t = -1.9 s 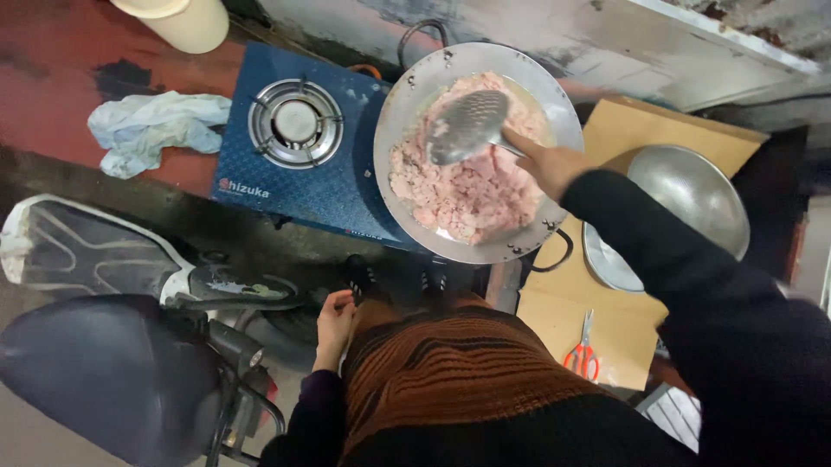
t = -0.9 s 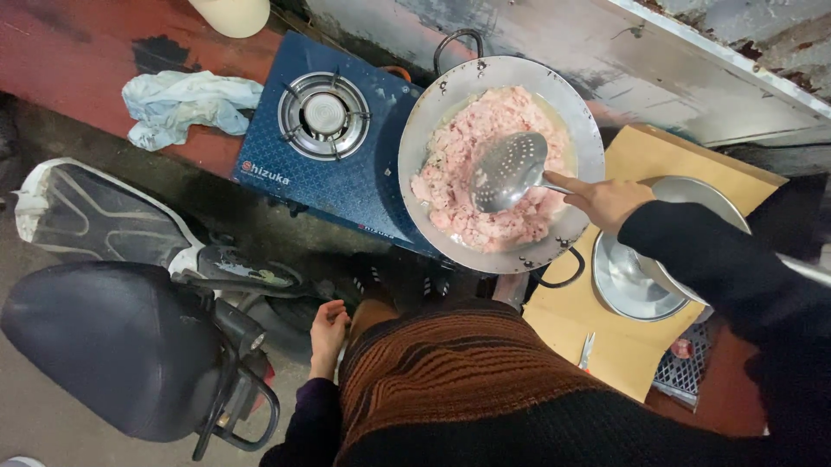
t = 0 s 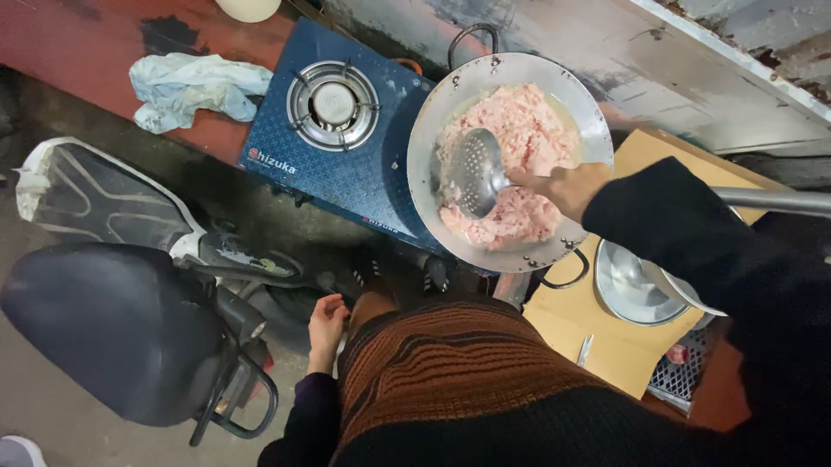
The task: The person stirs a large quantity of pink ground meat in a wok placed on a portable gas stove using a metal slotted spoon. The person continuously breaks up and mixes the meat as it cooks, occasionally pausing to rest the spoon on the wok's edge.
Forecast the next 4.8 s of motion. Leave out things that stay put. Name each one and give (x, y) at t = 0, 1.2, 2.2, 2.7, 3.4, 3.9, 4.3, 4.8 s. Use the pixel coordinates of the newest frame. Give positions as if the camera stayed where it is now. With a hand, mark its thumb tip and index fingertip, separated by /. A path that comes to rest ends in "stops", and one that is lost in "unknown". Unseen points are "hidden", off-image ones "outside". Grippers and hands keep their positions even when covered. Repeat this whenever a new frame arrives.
long-handled metal slotted spoon: (500, 179) (484, 179) (499, 190) (475, 155) (477, 146) (477, 142) (482, 180) (474, 166)
pink ground meat: (510, 162) (515, 156) (499, 154) (497, 149) (497, 156) (497, 158) (501, 152) (495, 150)
left hand: (343, 308)/(340, 294) (326, 297)/(324, 283) (323, 303)/(321, 290) (327, 310)/(324, 297) (325, 308)/(324, 299) (325, 310)/(323, 299) (327, 302)/(327, 292) (331, 306)/(329, 295)
right hand: (551, 195)/(542, 192) (516, 202)/(517, 200) (525, 208)/(512, 189) (501, 173)/(484, 158) (504, 167)/(489, 139) (511, 159)/(484, 136) (505, 195)/(489, 172) (519, 182)/(481, 158)

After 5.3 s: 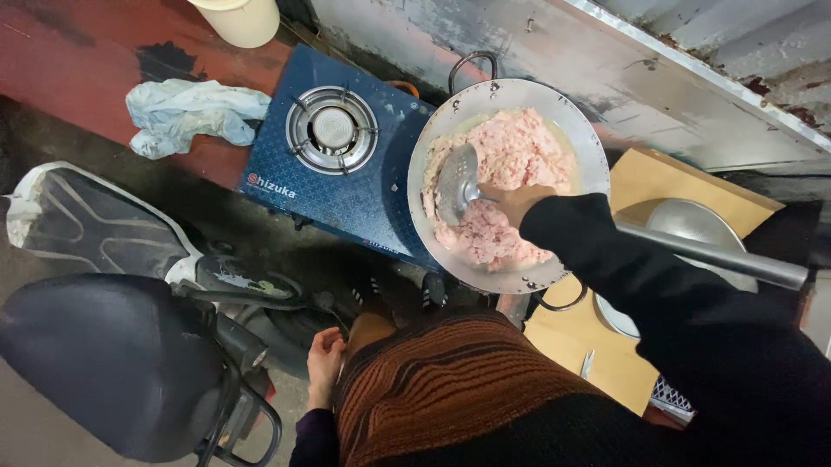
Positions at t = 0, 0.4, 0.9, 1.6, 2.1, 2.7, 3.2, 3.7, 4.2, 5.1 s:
long-handled metal slotted spoon: (474, 191) (484, 188) (474, 188) (471, 192) (511, 183) (490, 175) (575, 155) (604, 172) (606, 186) (555, 144)
pink ground meat: (500, 182) (502, 188) (500, 185) (501, 187) (501, 198) (506, 186) (509, 195) (509, 190) (517, 189) (500, 198)
left hand: (340, 340)/(338, 328) (336, 333)/(334, 322) (343, 336)/(339, 323) (344, 342)/(340, 330) (342, 345)/(338, 334) (341, 338)/(340, 329) (350, 330)/(350, 318) (355, 346)/(351, 336) (357, 338)/(357, 329) (346, 352)/(343, 342)
right hand: (514, 204)/(481, 182) (531, 203)/(493, 183) (497, 204)/(484, 188) (498, 211)/(481, 191) (538, 208)/(523, 181) (512, 195)/(499, 170) (581, 188)/(582, 162) (608, 196)/(609, 183) (607, 215)/(609, 202) (556, 165)/(558, 148)

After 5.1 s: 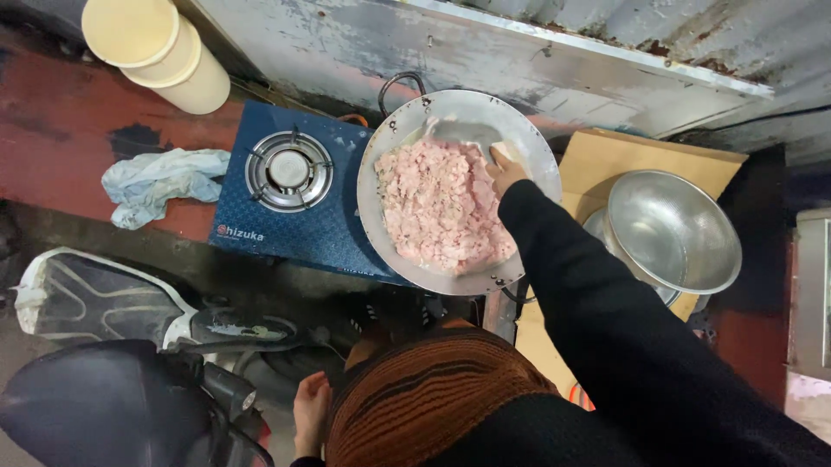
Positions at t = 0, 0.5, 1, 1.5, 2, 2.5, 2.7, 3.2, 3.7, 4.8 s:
long-handled metal slotted spoon: (483, 145) (467, 173) (486, 224) (511, 255) (458, 255) (460, 247) (441, 249) (403, 232) (447, 230) (420, 233)
pink ground meat: (444, 205) (451, 199) (449, 196) (441, 194) (440, 200) (429, 204) (424, 205) (431, 198) (441, 204) (432, 203)
left hand: (324, 381)/(322, 372) (322, 364)/(321, 353) (332, 361)/(328, 350) (340, 366)/(336, 355) (334, 386)/(330, 375) (334, 379)/(329, 368) (333, 381)/(328, 371) (339, 389)/(333, 378) (343, 388)/(337, 377) (333, 397)/(327, 385)
right hand: (487, 164)/(489, 148) (476, 199)/(477, 174) (500, 254)/(499, 227) (543, 286)/(531, 259) (498, 257)/(484, 254) (496, 255)/(495, 251) (486, 246)/(466, 246) (439, 245)/(447, 245) (483, 233)/(476, 225) (461, 230)/(457, 233)

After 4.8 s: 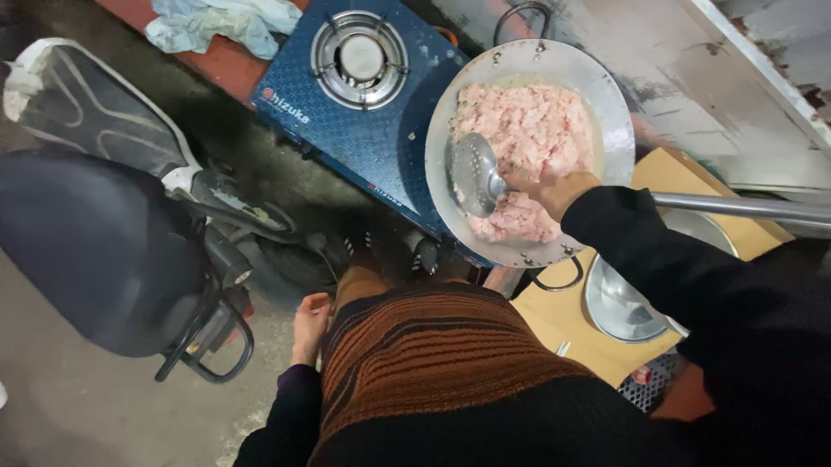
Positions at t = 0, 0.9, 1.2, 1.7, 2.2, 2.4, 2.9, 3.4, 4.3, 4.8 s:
long-handled metal slotted spoon: (496, 183) (532, 196) (509, 178) (546, 188) (516, 184) (496, 183) (559, 163) (586, 170) (521, 121) (498, 168)
pink ground meat: (523, 157) (525, 164) (524, 161) (521, 164) (519, 158) (519, 154) (533, 146) (522, 138) (533, 152) (527, 180)
left hand: (329, 303)/(326, 290) (334, 301)/(332, 288) (330, 308)/(326, 294) (333, 298)/(331, 285) (330, 299)/(327, 286) (326, 299)/(323, 287) (327, 253)/(326, 239) (557, 252)/(572, 187) (476, 226)/(473, 200) (457, 336)/(475, 290)
right hand: (542, 197)/(532, 198) (569, 217)/(549, 192) (539, 201)/(534, 185) (576, 209)/(558, 180) (549, 206)/(536, 185) (524, 202)/(527, 195) (570, 198)/(575, 176) (581, 156)/(580, 166) (507, 104)/(507, 116) (505, 113)/(513, 128)

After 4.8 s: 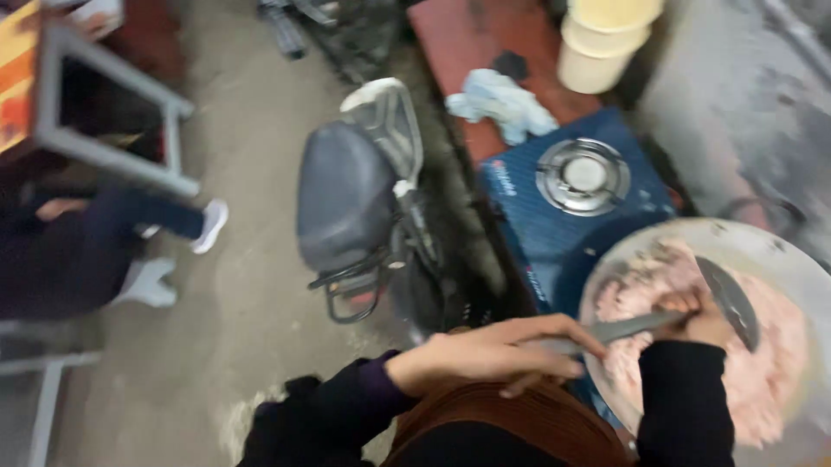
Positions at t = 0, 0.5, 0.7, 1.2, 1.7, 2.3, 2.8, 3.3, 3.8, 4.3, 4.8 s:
long-handled metal slotted spoon: (675, 317) (671, 316) (688, 318) (717, 326) (828, 388) outside outside (777, 456) outside outside (820, 372)
pink ground meat: (701, 344) (669, 335) (687, 337) (758, 343) outside (810, 399) outside (802, 379) (801, 369) (765, 337) (794, 357)
left hand: (581, 372)/(610, 361) (600, 332)/(619, 344) (635, 366)/(597, 391) (707, 439)/(638, 420) (773, 444)/(684, 434) outside outside outside outside outside outside/(778, 451)
right hand: (705, 289)/(707, 307) (707, 277)/(705, 304) (716, 280)/(717, 308) (708, 301)/(695, 328) (797, 352)/(770, 359) (793, 465)/outside (785, 434)/(768, 438) (765, 430)/(728, 433) outside outside/(819, 358) (813, 342)/(788, 358)

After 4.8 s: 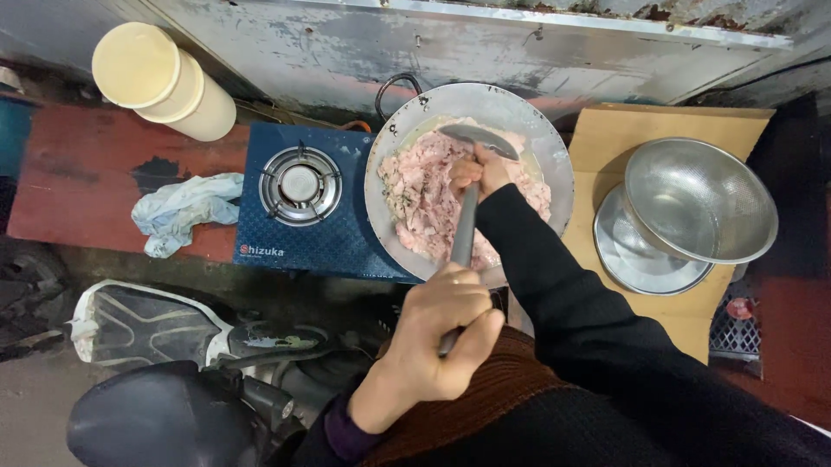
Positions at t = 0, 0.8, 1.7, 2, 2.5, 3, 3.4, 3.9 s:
long-handled metal slotted spoon: (473, 187) (461, 177) (421, 198) (433, 186) (500, 194) (500, 206) (482, 206) (483, 200)
left hand: (501, 309)/(458, 343) (489, 281)/(464, 305) (377, 330)/(354, 374) (379, 340)/(359, 373) (507, 298)/(470, 321) (498, 362)/(441, 386) (486, 341)/(442, 368) (500, 315)/(466, 336)
right hand: (476, 140)/(479, 164) (463, 129)/(468, 152) (422, 160)/(424, 179) (437, 152)/(438, 168) (504, 154)/(502, 171) (503, 168)/(499, 187) (484, 163)/(481, 185) (481, 162)/(480, 181)

